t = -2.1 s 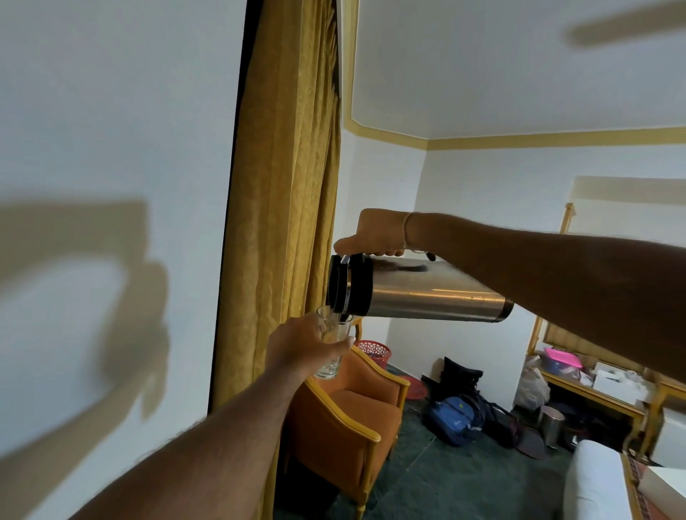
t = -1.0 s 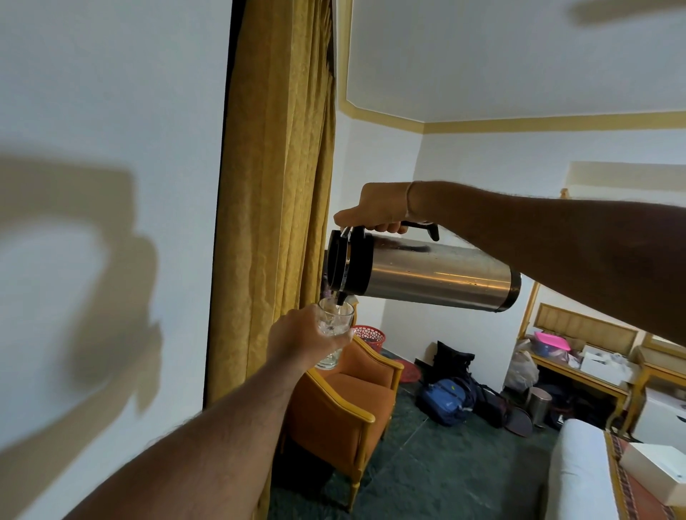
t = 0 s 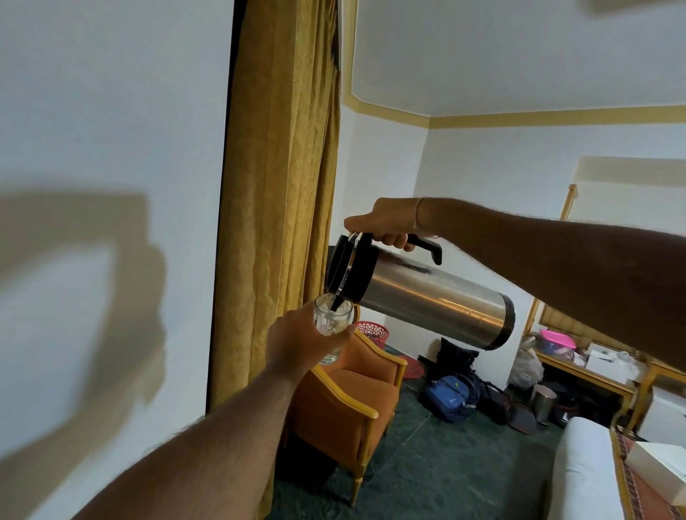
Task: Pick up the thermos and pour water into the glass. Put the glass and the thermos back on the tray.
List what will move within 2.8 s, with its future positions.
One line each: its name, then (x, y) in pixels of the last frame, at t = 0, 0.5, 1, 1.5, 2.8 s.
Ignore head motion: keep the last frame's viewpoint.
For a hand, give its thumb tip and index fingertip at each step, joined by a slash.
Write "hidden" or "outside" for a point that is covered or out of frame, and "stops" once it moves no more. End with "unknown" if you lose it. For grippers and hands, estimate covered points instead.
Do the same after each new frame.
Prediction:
clear drinking glass: (332, 327) (327, 351) (284, 516) outside outside
steel thermos with black lid: (421, 293) (400, 353) (366, 516) outside outside
left hand: (355, 324)/(328, 311) (349, 352)/(323, 339) outside/(281, 502) outside outside
right hand: (347, 225)/(379, 237) (394, 264)/(425, 291) (415, 469)/(417, 496) outside outside

